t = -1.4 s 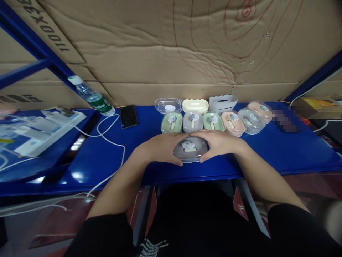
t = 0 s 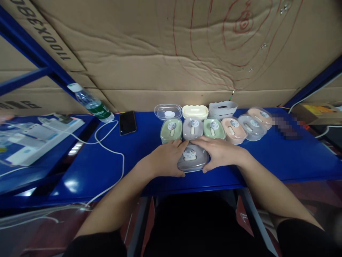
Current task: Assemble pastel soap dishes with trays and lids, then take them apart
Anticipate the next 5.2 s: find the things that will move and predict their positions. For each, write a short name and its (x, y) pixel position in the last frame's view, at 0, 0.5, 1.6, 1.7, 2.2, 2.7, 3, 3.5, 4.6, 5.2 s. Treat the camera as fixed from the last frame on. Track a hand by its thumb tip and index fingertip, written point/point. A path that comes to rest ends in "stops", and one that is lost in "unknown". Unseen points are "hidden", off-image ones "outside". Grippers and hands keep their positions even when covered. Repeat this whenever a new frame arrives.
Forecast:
gray soap dish with clear lid: (193, 158) (194, 160) (147, 136) (150, 134) (155, 128) (147, 132) stops
gray slotted soap dish body: (222, 109) (222, 109) (222, 109) (222, 109) (220, 108) (200, 112) (193, 136) (201, 164) (167, 115) (177, 126)
cream soap dish tray: (195, 111) (195, 111) (195, 111) (195, 111) (195, 111) (195, 111) (195, 111) (194, 111) (202, 167) (196, 163)
left hand: (184, 175)/(190, 142) (185, 177)/(190, 144) (159, 149)/(137, 127) (162, 146)/(142, 124) (167, 137)/(149, 122) (194, 148)/(176, 110) (197, 151)/(181, 115) (204, 186)/(203, 149) (172, 131)/(161, 104) (180, 138)/(175, 116)
right hand: (202, 173)/(188, 142) (202, 174)/(187, 144) (201, 139)/(196, 127) (208, 123)/(204, 116) (222, 111)/(220, 112) (207, 128)/(206, 127) (201, 157)/(195, 150) (208, 115)/(202, 115) (213, 146)/(215, 151) (204, 158)/(202, 149)

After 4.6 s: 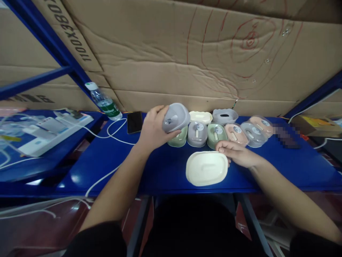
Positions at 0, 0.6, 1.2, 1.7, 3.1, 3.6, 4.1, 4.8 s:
gray slotted soap dish body: (176, 118) (183, 129) (205, 157) (204, 164) (204, 164) (205, 164) (200, 165) (204, 162)
cream soap dish tray: (207, 168) (199, 165) (202, 169) (202, 169) (202, 169) (202, 169) (202, 169) hidden
clear lid with sticker: (175, 114) (175, 114) (175, 114) (175, 114) (175, 114) (178, 106) (202, 143) (204, 159)
left hand: (178, 133)/(170, 108) (185, 140)/(181, 120) (203, 174)/(206, 146) (200, 180)/(203, 152) (195, 177)/(206, 158) (201, 182)/(208, 157) (197, 155)/(206, 141) (202, 177)/(203, 151)
right hand: (217, 149)/(218, 154) (207, 161)/(204, 152) (219, 139)/(215, 138) (206, 149)/(203, 146) (186, 120)/(182, 122) (192, 108)/(192, 112) (215, 132)/(215, 137) (206, 147)/(205, 141)

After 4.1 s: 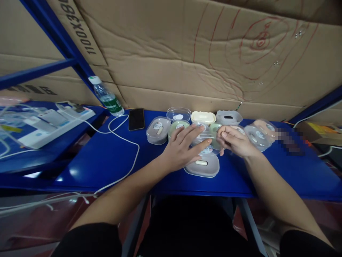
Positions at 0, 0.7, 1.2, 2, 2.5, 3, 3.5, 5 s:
gray slotted soap dish body: (202, 165) (205, 163) (201, 165) (234, 165) (290, 160) (300, 167) stops
clear lid with sticker: (206, 143) (206, 159) (203, 161) (235, 162) (291, 157) (301, 164) stops
cream soap dish tray: (204, 117) (204, 117) (204, 117) (204, 117) (204, 117) (201, 116) (199, 115) (206, 166)
left hand: (199, 155)/(209, 142) (203, 178)/(205, 151) (192, 177)/(202, 151) (199, 180)/(206, 150) (199, 179)/(206, 155) (200, 171)/(205, 155) (200, 172)/(205, 155) (206, 182)/(204, 157)
right hand: (220, 133)/(218, 137) (209, 147)/(208, 141) (197, 174)/(190, 148) (233, 173)/(231, 155) (284, 156)/(293, 148) (211, 120)/(206, 118) (208, 120)/(206, 117) (228, 120)/(223, 120)

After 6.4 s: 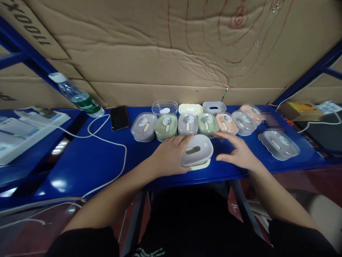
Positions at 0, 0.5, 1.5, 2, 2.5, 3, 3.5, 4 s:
gray slotted soap dish body: (197, 150) (197, 155) (195, 156) (192, 157) (195, 154) (190, 155) (193, 156) (194, 154)
clear lid with sticker: (165, 108) (165, 108) (165, 108) (164, 108) (163, 100) (191, 125) (192, 146) (194, 151)
left hand: (189, 168)/(193, 135) (189, 169)/(196, 141) (188, 170)/(196, 144) (183, 170)/(194, 141) (191, 171)/(199, 143) (190, 148)/(190, 126) (188, 161)/(191, 131) (189, 170)/(194, 140)
right hand: (214, 158)/(211, 133) (205, 171)/(198, 144) (202, 149)/(200, 138) (181, 106)/(173, 106) (175, 104)/(174, 106) (211, 119)/(209, 125) (206, 136)/(207, 138) (198, 156)/(192, 139)

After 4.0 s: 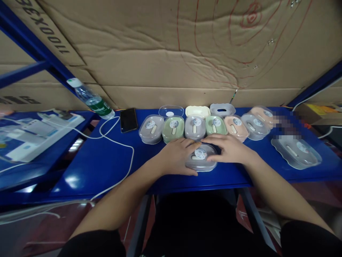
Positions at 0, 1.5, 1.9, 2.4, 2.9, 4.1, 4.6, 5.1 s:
gray slotted soap dish body: (201, 158) (197, 158) (197, 158) (210, 160) (267, 153) (287, 159) stops
clear lid with sticker: (201, 155) (197, 155) (197, 156) (210, 157) (266, 150) (286, 155) stops
cream soap dish tray: (198, 111) (198, 111) (198, 111) (198, 111) (198, 111) (196, 111) (196, 110) (205, 108)
left hand: (196, 175)/(201, 144) (190, 169)/(196, 141) (190, 168)/(197, 142) (194, 167)/(201, 145) (195, 166)/(199, 147) (196, 169)/(200, 151) (196, 168)/(200, 151) (193, 164)/(196, 142)
right hand: (206, 161)/(200, 142) (207, 171)/(201, 149) (208, 175)/(201, 149) (215, 172)/(207, 159) (260, 158)/(264, 147) (201, 111)/(201, 109) (201, 104)/(201, 104) (218, 114)/(213, 105)

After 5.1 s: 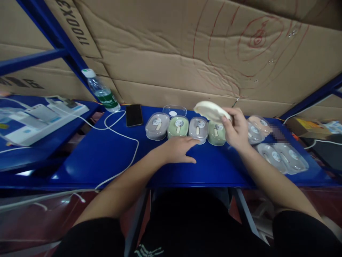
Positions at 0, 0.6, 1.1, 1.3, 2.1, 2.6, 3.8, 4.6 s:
cream soap dish tray: (212, 111) (204, 158) (203, 160) (201, 158) stops
gray slotted soap dish body: (224, 115) (224, 115) (219, 115) (219, 114) (204, 133) (202, 155) stops
clear lid with sticker: (175, 111) (175, 111) (175, 111) (175, 111) (175, 111) (175, 111) (175, 111) (190, 94)
left hand: (195, 162)/(199, 142) (196, 170)/(199, 147) (192, 172)/(196, 149) (193, 174)/(190, 151) (198, 146)/(195, 117) (196, 170)/(200, 141) (197, 172)/(202, 146) (205, 170)/(207, 147)
right hand: (223, 118)/(218, 109) (215, 152)/(209, 146) (213, 114)/(217, 116) (214, 116)/(215, 115) (229, 136)/(222, 137) (216, 171)/(205, 140) (191, 112)/(186, 111) (196, 98)/(200, 103)

